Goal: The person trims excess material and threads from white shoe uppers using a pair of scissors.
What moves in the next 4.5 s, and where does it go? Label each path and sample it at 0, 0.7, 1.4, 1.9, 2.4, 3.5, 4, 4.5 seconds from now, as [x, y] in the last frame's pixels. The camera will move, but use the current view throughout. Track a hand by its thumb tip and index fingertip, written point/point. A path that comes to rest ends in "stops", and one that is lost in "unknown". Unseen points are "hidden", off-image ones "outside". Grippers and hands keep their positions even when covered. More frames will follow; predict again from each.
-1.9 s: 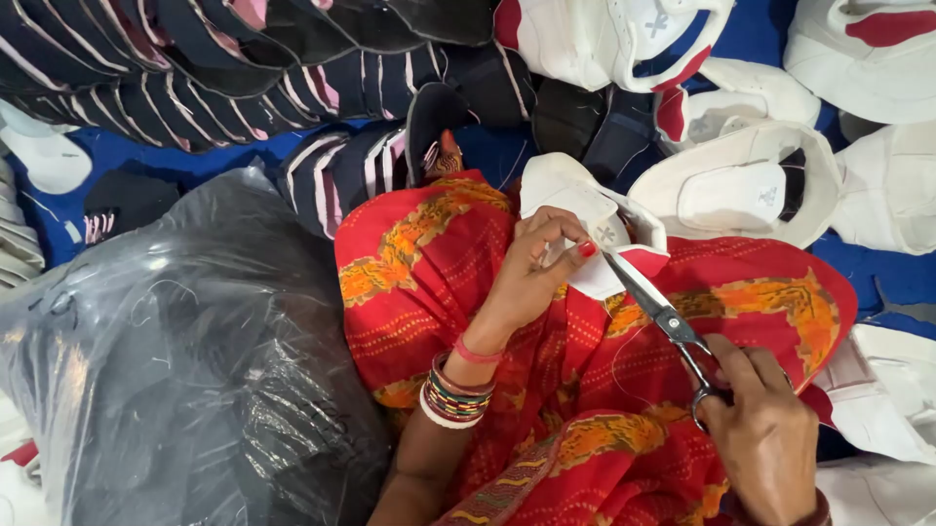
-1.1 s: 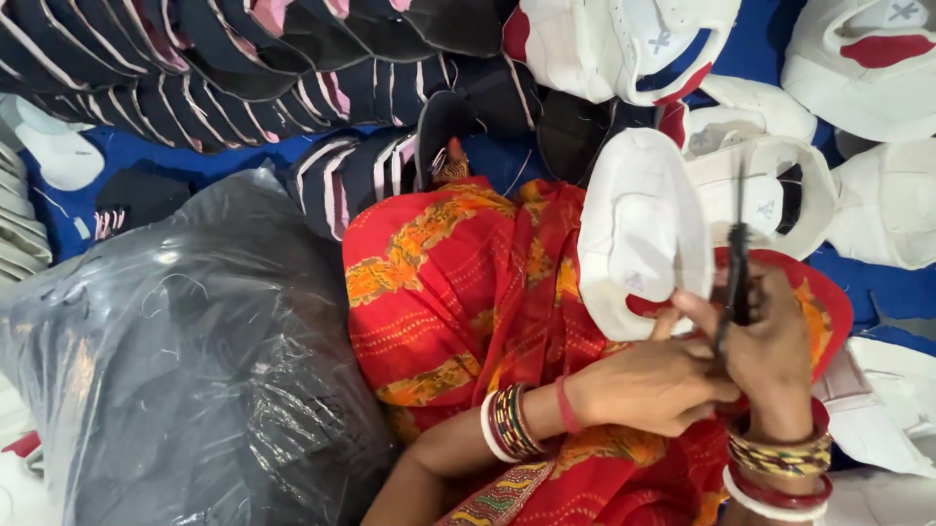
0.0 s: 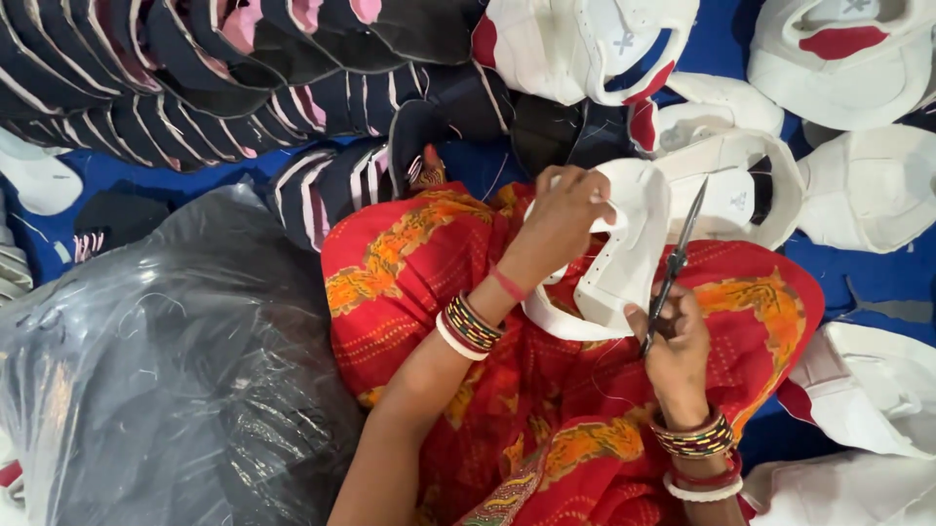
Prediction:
black-handled scissors: [676, 263] [678, 306] [680, 307] [756, 296] [641, 295] hidden hidden hidden
left hand: [587, 212]/[598, 218] [606, 239]/[616, 243] [608, 253]/[603, 260] [536, 173]/[547, 129] [459, 163]/[463, 136] [659, 200]/[706, 182] unknown
right hand: [628, 309]/[649, 295] [697, 367]/[721, 322] [714, 354]/[720, 309] [727, 327]/[738, 305] [637, 340]/[652, 284] unknown

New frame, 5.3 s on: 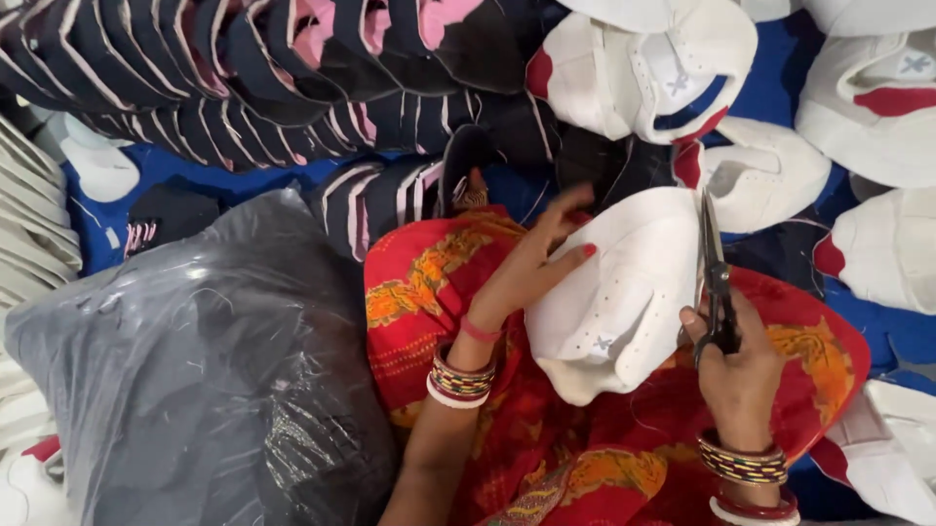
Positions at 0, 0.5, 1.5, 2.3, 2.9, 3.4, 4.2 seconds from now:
black-handled scissors: [715, 275] [694, 325] [692, 311] [685, 298] [808, 299] [761, 316] outside
white shoe upper with red heel: [617, 292] [624, 285] [645, 280] [665, 293] [657, 261] [633, 351] [722, 299]
left hand: [589, 250]/[599, 218] [612, 235]/[625, 223] [631, 230]/[633, 221] [645, 238]/[649, 227] [578, 165]/[615, 189] [568, 217]/[587, 213] [617, 252]/[659, 252]
right hand: [687, 315]/[719, 289] [695, 364]/[722, 336] [715, 373]/[724, 324] [707, 366]/[719, 321] [777, 328]/[767, 318] [712, 341]/[739, 326] [864, 278]/outside

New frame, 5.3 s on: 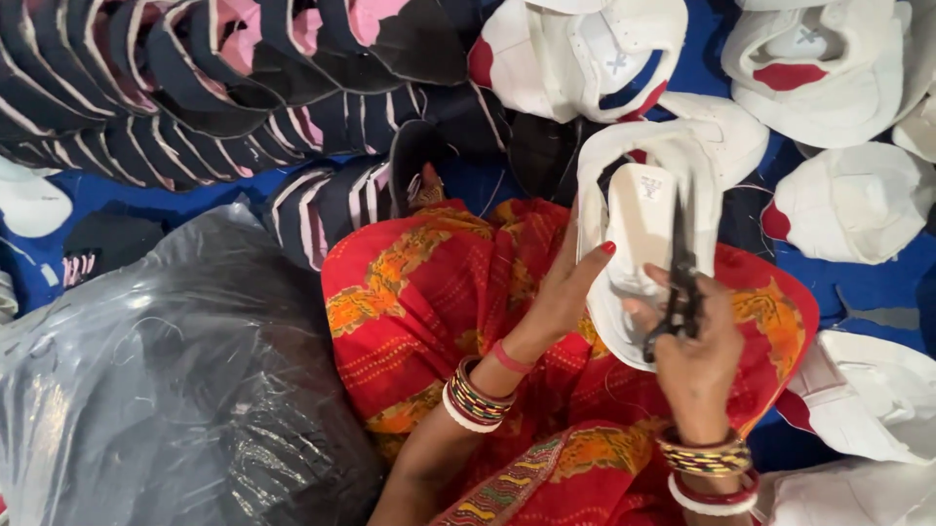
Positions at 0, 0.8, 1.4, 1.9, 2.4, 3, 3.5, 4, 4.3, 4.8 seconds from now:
black-handled scissors: [683, 270] [798, 191] [838, 204] [766, 240] [808, 314] [814, 300] [801, 306] [791, 295] [778, 293] [769, 304]
white shoe upper with red heel: [646, 234] [698, 254] [717, 266] [655, 237] [635, 264] [627, 266] [640, 274] [639, 274] [638, 277] [633, 292]
left hand: [602, 247]/[591, 199] [692, 332]/[667, 242] [717, 403]/[688, 250] [618, 240]/[589, 187] [613, 249]/[611, 161] [613, 249]/[611, 159] [620, 258]/[619, 170] [622, 262]/[619, 162] [620, 265]/[619, 161] [619, 281]/[634, 179]
right hand: [629, 301]/[679, 275] [710, 269]/[725, 229] [732, 277]/[754, 233] [643, 253]/[698, 252] [880, 354]/[894, 330] [918, 370]/[889, 299] [897, 362]/[877, 296] [882, 355]/[868, 291] [879, 342]/[854, 287] [852, 344]/[835, 295]

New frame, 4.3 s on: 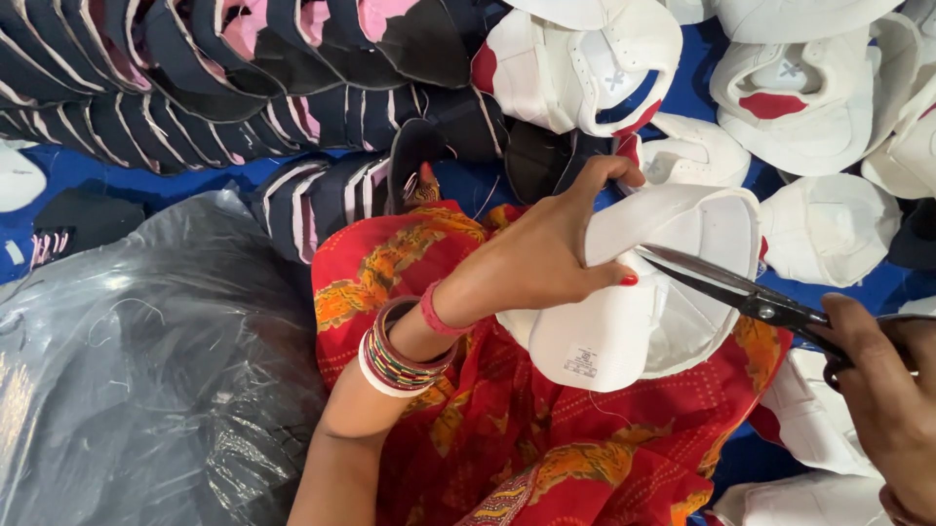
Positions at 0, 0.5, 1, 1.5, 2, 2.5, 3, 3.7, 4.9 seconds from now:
black-handled scissors: [763, 307] [755, 317] [756, 329] [759, 331] [879, 321] [788, 225] [791, 291] [735, 243] [782, 242]
white shoe upper with red heel: [646, 286] [639, 300] [642, 312] [641, 312] [657, 266] [613, 236] [599, 195] [578, 191] [624, 278]
left hand: [629, 273]/[635, 172] [626, 289]/[646, 190] [621, 298]/[653, 197] [621, 305]/[655, 200] [616, 304]/[675, 168] [593, 167]/[607, 153] [545, 156]/[559, 146] [489, 137]/[526, 123] [561, 249]/[567, 172]
right hand: [853, 356]/[834, 304] [828, 357]/[817, 310] [833, 377]/[822, 324] [838, 372]/[824, 326] [774, 351]/[815, 343] [691, 233]/[773, 219] [735, 286]/[774, 279] [668, 274]/[707, 261] [718, 272]/[733, 250]

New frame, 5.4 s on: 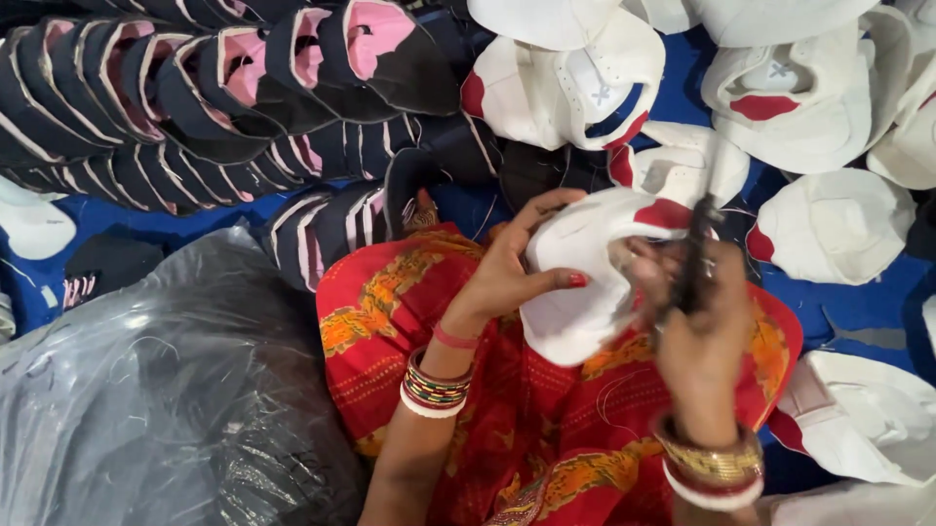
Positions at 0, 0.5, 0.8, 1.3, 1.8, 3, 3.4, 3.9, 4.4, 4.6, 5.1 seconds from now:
black-handled scissors: [701, 226] [664, 251] [635, 275] [630, 261] [619, 248] [841, 175] [732, 166] [710, 142] [657, 262] [614, 257] [620, 261]
white shoe upper with red heel: [607, 270] [600, 272] [595, 277] [594, 281] [598, 284] [536, 115] [606, 227] [574, 229] [556, 179] [561, 181] [569, 181]
left hand: [582, 276]/[576, 197] [543, 241]/[549, 226] [546, 241]/[547, 236] [526, 217]/[541, 193] [538, 220]/[549, 206] [519, 171]/[532, 151] [449, 267]/[540, 210] [450, 261]/[537, 246] [514, 252]/[530, 199] [522, 245]/[535, 205] [534, 264]/[538, 212]
right hand: [648, 266]/[682, 253] [657, 290]/[688, 262] [687, 319]/[675, 271] [676, 304]/[648, 263] [657, 288]/[649, 256] [740, 211]/[779, 198] [660, 216]/[699, 192] [707, 170]/[742, 143] [630, 275]/[673, 257] [616, 305]/[634, 272] [618, 312]/[635, 278]

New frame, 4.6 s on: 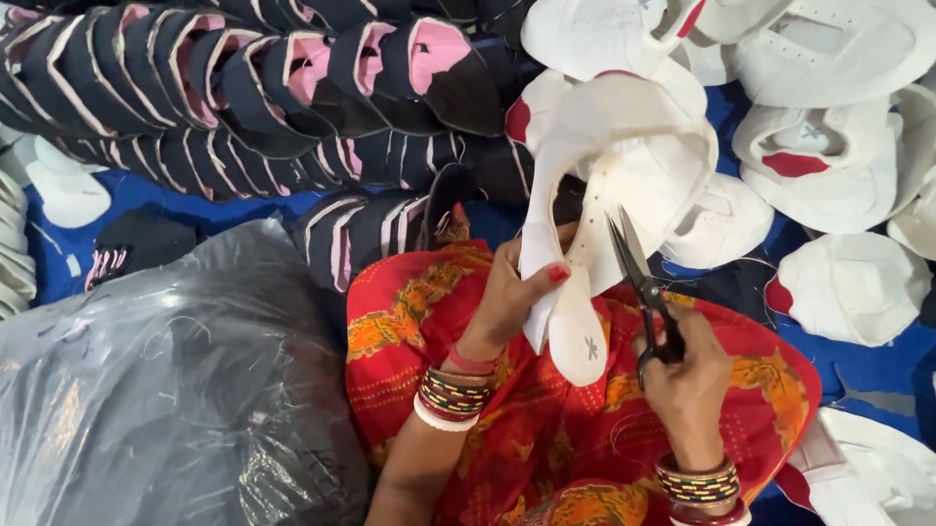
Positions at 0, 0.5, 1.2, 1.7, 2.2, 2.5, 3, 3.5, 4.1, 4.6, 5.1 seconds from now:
black-handled scissors: [646, 289] [650, 294] [660, 293] [659, 281] [824, 335] [762, 281] [695, 223] [732, 276] [764, 279] [796, 283] [708, 390]
white shoe upper with red heel: [607, 212] [614, 212] [622, 214] [634, 222] [708, 299] hidden hidden hidden hidden hidden hidden
white shoe upper with red heel: [717, 219] [717, 219] [717, 219] [717, 219] [717, 219] [717, 219] [846, 222] [710, 253] [687, 256] [686, 236] [581, 214]
left hand: [565, 269]/[575, 232] [575, 288]/[578, 238] [584, 291]/[587, 249] [610, 318]/[601, 261] [651, 374]/[638, 297] [600, 291]/[608, 254] [596, 294]/[610, 270] [542, 236]/[567, 241] [556, 265]/[552, 214] [618, 328]/[613, 273] [574, 277]/[570, 234]
right hand: [644, 336]/[666, 306] [644, 344]/[664, 312] [634, 326]/[665, 310] [638, 311]/[661, 293] [772, 344]/[768, 310] [868, 393]/[887, 376] [681, 248]/[706, 235] [686, 304]/[714, 288] [693, 318]/[709, 289] [719, 296]/[745, 289] [694, 413]/[737, 396]

